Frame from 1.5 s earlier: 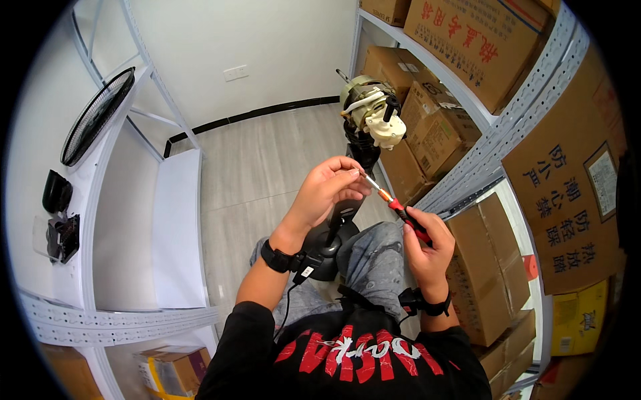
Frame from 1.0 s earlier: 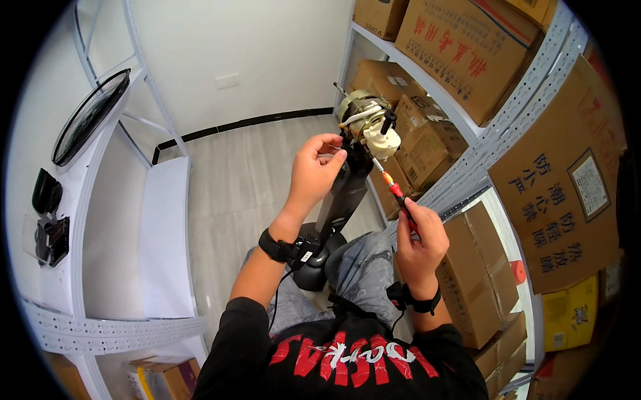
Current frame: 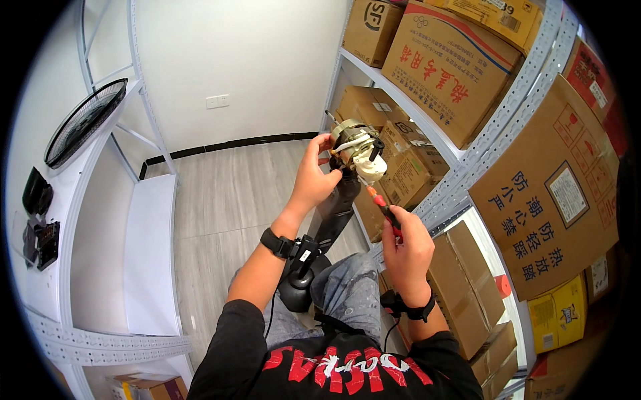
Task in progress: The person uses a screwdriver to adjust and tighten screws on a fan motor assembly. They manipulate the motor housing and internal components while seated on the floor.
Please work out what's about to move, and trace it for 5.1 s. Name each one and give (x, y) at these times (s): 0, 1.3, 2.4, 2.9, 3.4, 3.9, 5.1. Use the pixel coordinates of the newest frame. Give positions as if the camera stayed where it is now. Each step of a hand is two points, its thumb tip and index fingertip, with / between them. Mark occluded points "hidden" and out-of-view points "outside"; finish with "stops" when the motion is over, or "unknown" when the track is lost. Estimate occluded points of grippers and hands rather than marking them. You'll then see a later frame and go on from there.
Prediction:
red and black screwdriver: (381, 203) (399, 199) (392, 197) (382, 198) (386, 196) (389, 193) (391, 197)
left hand: (340, 170)/(331, 136) (356, 172)/(333, 145) (349, 170)/(325, 142) (342, 168)/(319, 139) stops
right hand: (389, 224)/(394, 210) (406, 213)/(412, 204) (397, 214)/(407, 205) (390, 219)/(397, 209) (395, 211)/(401, 208) stops

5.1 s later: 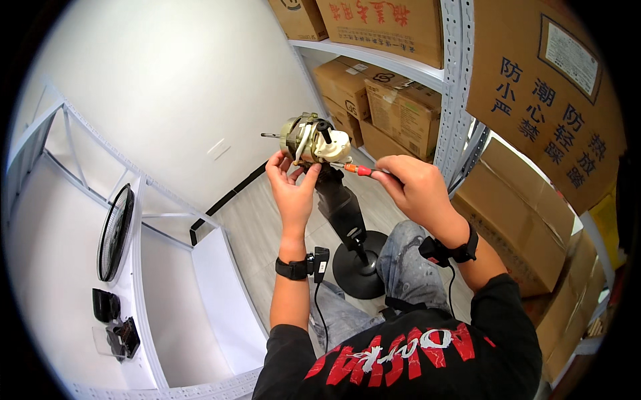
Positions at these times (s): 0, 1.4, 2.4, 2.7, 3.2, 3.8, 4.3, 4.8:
red and black screwdriver: (366, 171) (363, 171) (364, 172) (362, 167) (361, 169) (361, 171) (361, 174) (385, 176)
right hand: (378, 181)/(384, 173) (383, 182)/(382, 172) (377, 187)/(381, 177) (380, 180)/(383, 170) (376, 181)/(381, 172) (373, 186)/(374, 174) (367, 184)/(373, 176) (394, 189)/(398, 176)

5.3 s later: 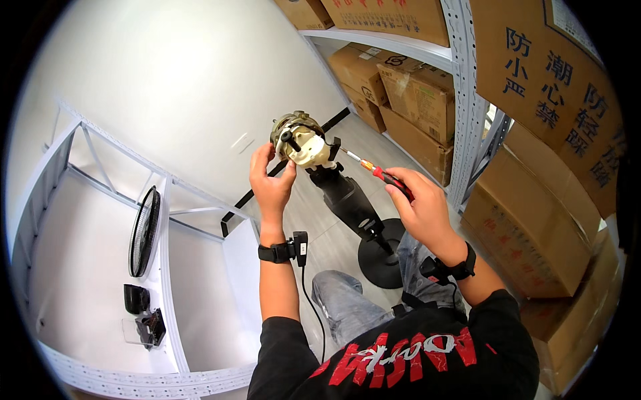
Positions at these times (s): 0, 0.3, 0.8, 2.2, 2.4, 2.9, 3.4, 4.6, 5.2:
red and black screwdriver: (380, 173) (363, 186) (363, 193) (378, 224) (368, 220) (404, 207) (418, 194) (358, 183) (352, 183)
pedestal fan motor assembly: (301, 140) (294, 150) (292, 150) (278, 166) (278, 166) (278, 166) (289, 151) stops
left hand: (292, 160)/(273, 145) (277, 162)/(268, 144) (279, 167)/(264, 149) (189, 296)/(184, 292) (210, 282)/(204, 277) (312, 198)/(299, 177) (351, 184)/(338, 158) (294, 167)/(289, 163) (296, 167)/(292, 162)
right hand: (390, 188)/(391, 174) (375, 201)/(374, 186) (374, 207)/(374, 192) (389, 230)/(382, 222) (380, 230)/(375, 215) (413, 221)/(408, 205) (427, 211)/(422, 192) (377, 197)/(367, 182) (372, 199)/(363, 184)

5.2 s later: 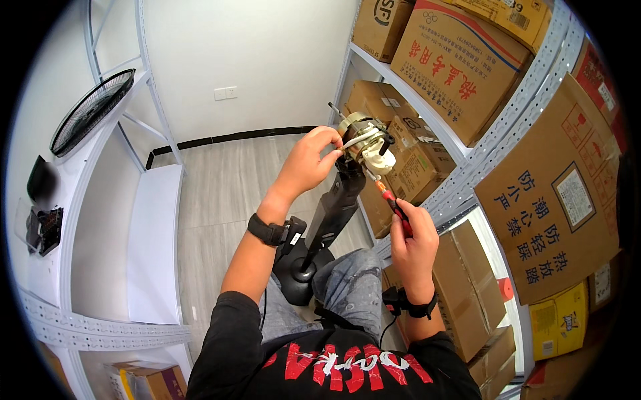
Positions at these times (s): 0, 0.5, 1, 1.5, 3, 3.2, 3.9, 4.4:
red and black screwdriver: (390, 197) (390, 192) (390, 191) (392, 190) (381, 186) (381, 190) (382, 187) (387, 188)
right hand: (397, 217)/(400, 203) (397, 202)/(401, 199) (398, 202)/(402, 199) (397, 203)/(403, 194) (388, 200)/(391, 185) (388, 204)/(392, 192) (389, 199)/(392, 193) (395, 200)/(401, 190)

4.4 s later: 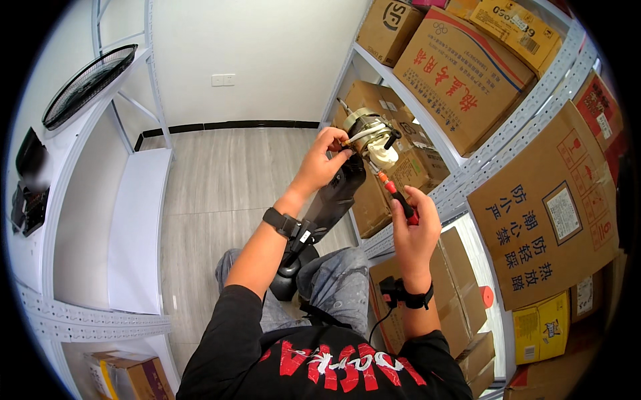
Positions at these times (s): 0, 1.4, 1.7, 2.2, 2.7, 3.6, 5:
red and black screwdriver: (392, 188) (388, 191) (389, 189) (390, 189) (389, 191) (385, 191) (378, 189)
left hand: (349, 152)/(345, 140) (351, 153)/(343, 147) (352, 152)/(345, 148) (347, 153)/(345, 139) (346, 154)/(346, 143) (347, 156)/(343, 142) (352, 151)/(352, 163)
right hand: (399, 201)/(405, 192) (392, 206)/(397, 195) (394, 206)/(398, 194) (397, 204)/(400, 195) (395, 206)/(400, 198) (389, 210)/(398, 199) (380, 215)/(386, 205)

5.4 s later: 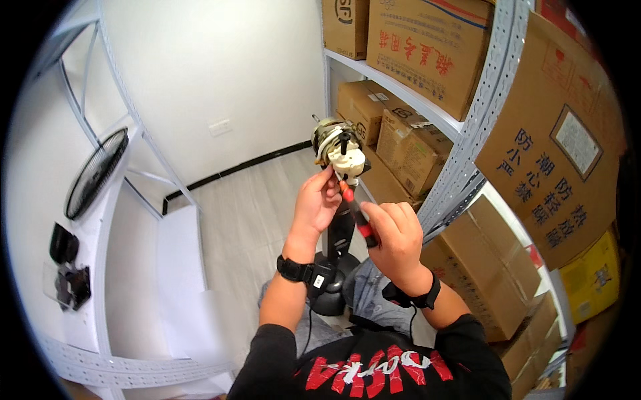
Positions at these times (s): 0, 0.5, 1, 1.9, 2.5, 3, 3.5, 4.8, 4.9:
red and black screwdriver: (353, 203) (349, 197) (344, 197) (357, 198) (413, 227) (419, 229) (419, 231) (402, 143) (402, 141)
pedestal fan motor assembly: (338, 147) (331, 148) (326, 148) (340, 146) (340, 147) (339, 147) (340, 148) (351, 134) (350, 134)
left hand: (326, 165)/(331, 174) (316, 168)/(323, 176) (310, 168)/(322, 169) (326, 162)/(332, 168) (331, 166)/(335, 174) (329, 166)/(335, 171) (332, 165)/(338, 173) (335, 172)/(337, 171) (338, 174)/(338, 174)
right hand: (368, 223)/(364, 202) (341, 233)/(351, 215) (338, 236)/(345, 217) (362, 222)/(367, 209) (412, 217)/(412, 217) (397, 228)/(402, 225) (399, 229)/(403, 227) (379, 147)/(385, 132) (379, 144)/(383, 129)

